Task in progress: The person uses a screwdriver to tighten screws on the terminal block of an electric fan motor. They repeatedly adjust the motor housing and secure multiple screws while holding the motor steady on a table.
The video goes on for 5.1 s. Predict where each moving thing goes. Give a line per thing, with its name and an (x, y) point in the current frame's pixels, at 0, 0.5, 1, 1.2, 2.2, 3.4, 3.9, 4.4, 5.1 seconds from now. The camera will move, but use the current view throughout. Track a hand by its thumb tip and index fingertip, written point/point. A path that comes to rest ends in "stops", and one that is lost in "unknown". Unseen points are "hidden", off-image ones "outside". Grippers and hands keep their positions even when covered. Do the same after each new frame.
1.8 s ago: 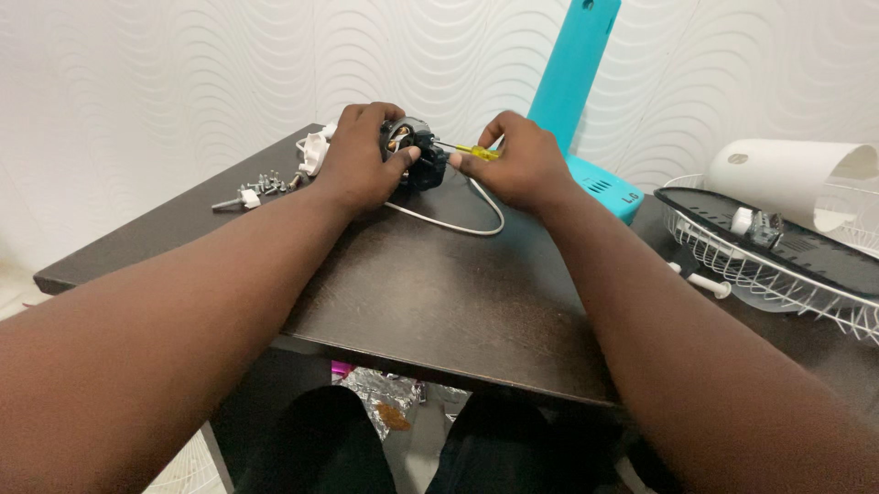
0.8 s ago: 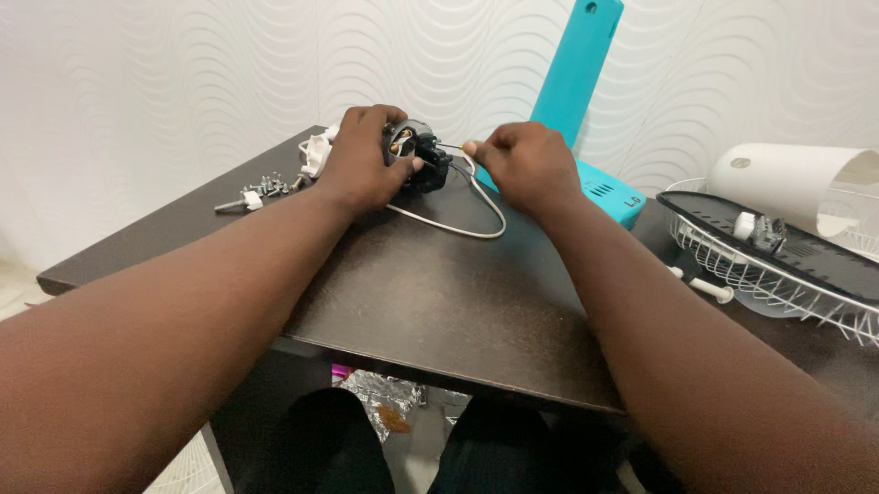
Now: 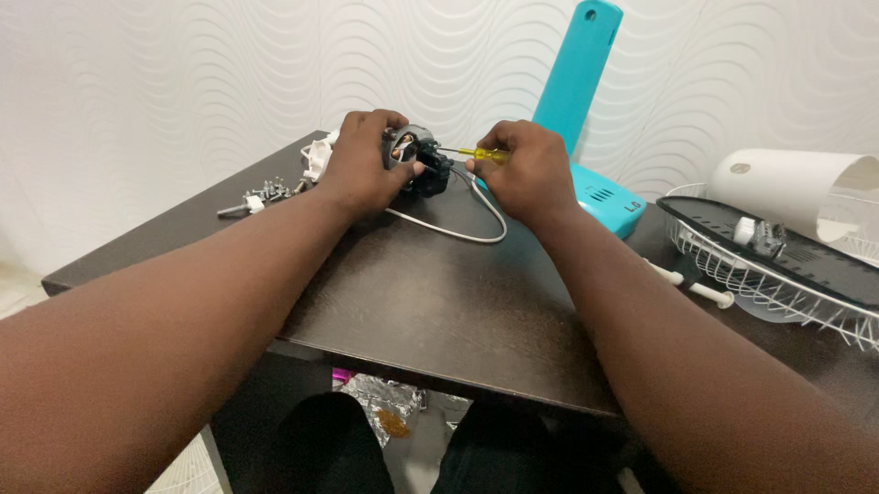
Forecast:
yellow-handled screwdriver: (477, 154) (475, 155) (463, 161) (461, 162) (454, 159) (462, 162) (463, 163) (463, 157) (430, 163)
left hand: (416, 171)/(401, 122) (415, 170)/(400, 122) (413, 171)/(401, 125) (414, 169)/(402, 123) (411, 168)/(396, 125) (407, 168)/(405, 122) (403, 168)/(402, 116) (395, 169)/(390, 132) (304, 138)/(307, 122)
right hand: (468, 164)/(485, 151) (468, 165)/(483, 152) (459, 152)/(473, 183) (457, 152)/(475, 189) (452, 157)/(468, 183) (444, 167)/(466, 186) (445, 169)/(470, 185) (445, 164)/(468, 182) (413, 177)/(440, 189)

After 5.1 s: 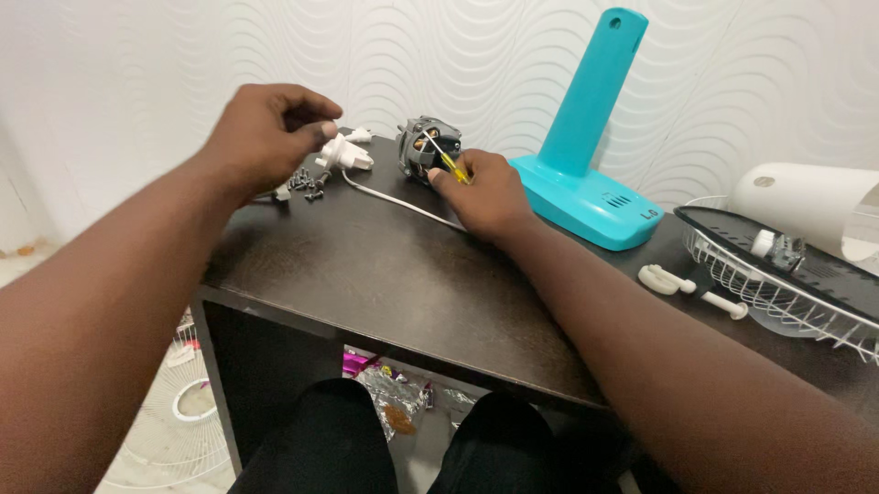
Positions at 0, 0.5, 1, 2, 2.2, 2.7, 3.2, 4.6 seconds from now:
yellow-handled screwdriver: (449, 162) (443, 167) (439, 170) (447, 162) (455, 148) (469, 140) (486, 139) (485, 140)
metal screw: hidden hidden hidden (261, 132) (298, 138) (378, 150) (443, 160) hidden
left hand: (331, 133)/(335, 118) (265, 179)/(265, 177) (272, 187)/(269, 185) (305, 143)/(296, 144) (404, 137)/(403, 139) (439, 145)/(439, 152) (443, 165)/(428, 151) (433, 160)/(420, 153)
right hand: (432, 175)/(458, 188) (428, 182)/(456, 193) (427, 186)/(456, 198) (427, 173)/(450, 192) (433, 157)/(433, 157) (449, 154)/(453, 157) (463, 149)/(469, 153) (447, 140)/(471, 159)

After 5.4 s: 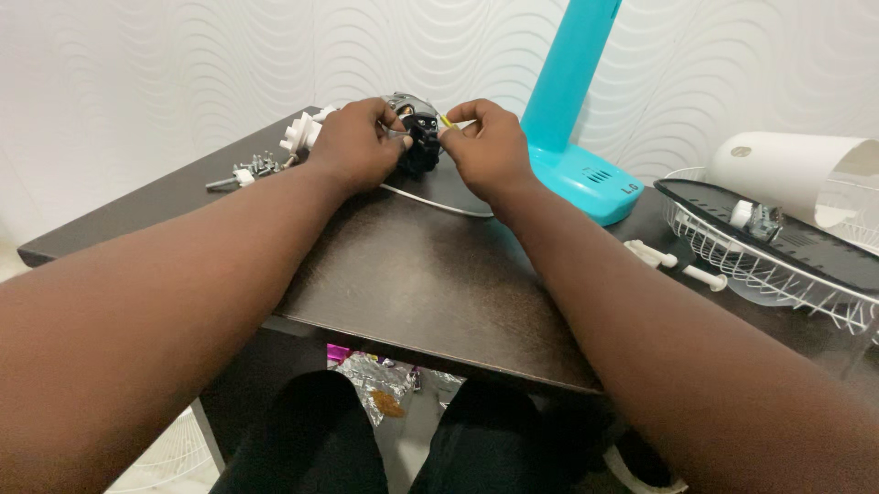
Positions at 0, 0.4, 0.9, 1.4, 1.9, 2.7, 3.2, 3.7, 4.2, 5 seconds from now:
right hand: (444, 134)/(449, 125) (451, 141)/(457, 132) (451, 131)/(458, 129) (451, 136)/(458, 128) (451, 139)/(456, 125) (450, 121)/(463, 130) (450, 119)/(465, 126) (446, 121)/(462, 129) (445, 128)/(468, 145) (453, 120)/(471, 139)

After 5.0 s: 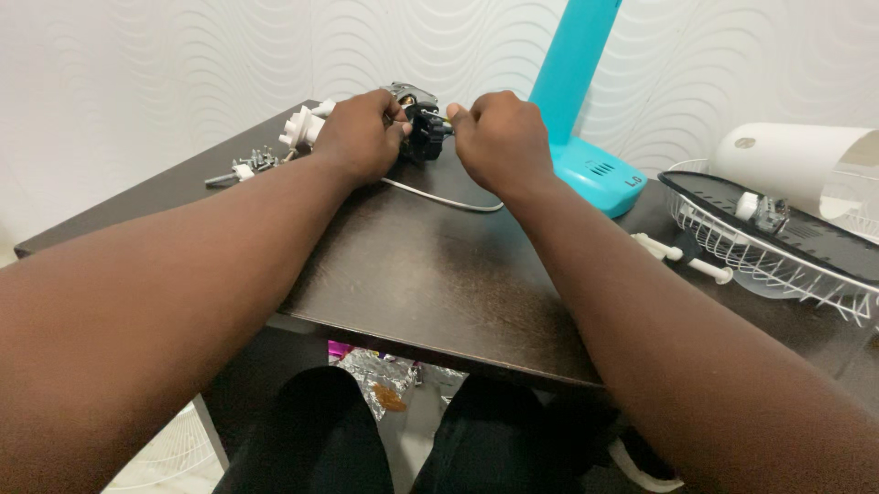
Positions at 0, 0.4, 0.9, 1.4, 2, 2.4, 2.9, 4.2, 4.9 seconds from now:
right hand: (453, 112)/(471, 132) (447, 116)/(470, 142) (442, 123)/(470, 124) (443, 123)/(455, 146) (447, 124)/(463, 132) (449, 118)/(454, 140) (449, 128)/(469, 122) (458, 129)/(472, 126) (459, 112)/(466, 147)

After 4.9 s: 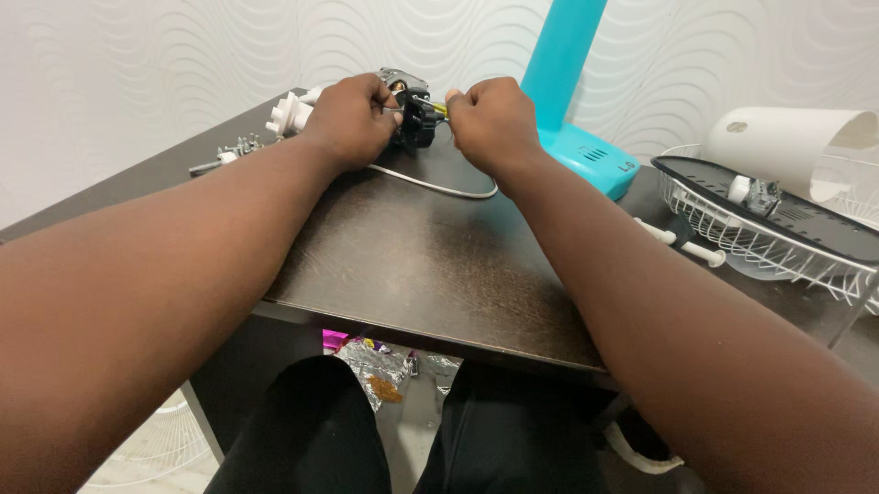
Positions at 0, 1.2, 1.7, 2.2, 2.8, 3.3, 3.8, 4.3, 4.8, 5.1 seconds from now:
right hand: (449, 95)/(456, 131) (450, 114)/(459, 98) (443, 108)/(453, 109) (442, 105)/(452, 126) (432, 111)/(456, 114) (436, 103)/(452, 140) (437, 110)/(457, 119) (442, 102)/(446, 119) (436, 110)/(449, 121) (432, 101)/(450, 107)

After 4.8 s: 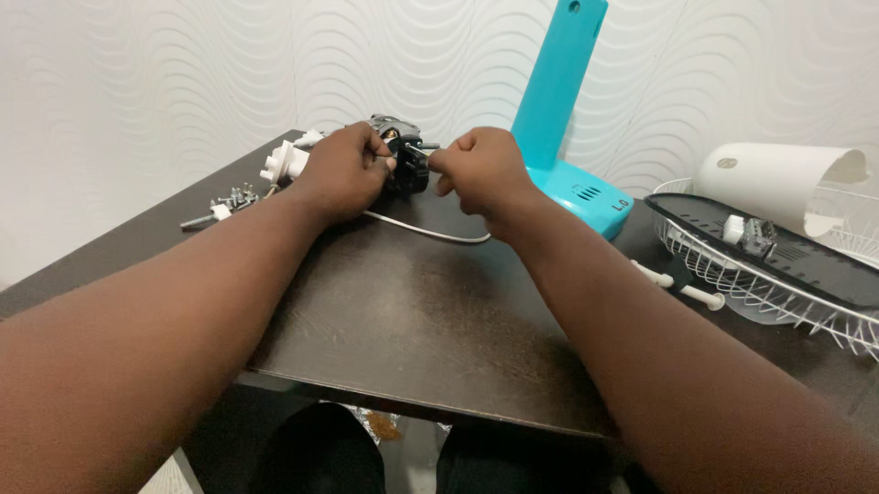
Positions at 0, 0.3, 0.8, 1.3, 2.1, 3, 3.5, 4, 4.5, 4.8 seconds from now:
right hand: (430, 158)/(443, 168) (425, 150)/(444, 155) (450, 147)/(450, 166) (432, 148)/(452, 161) (429, 157)/(441, 180) stops

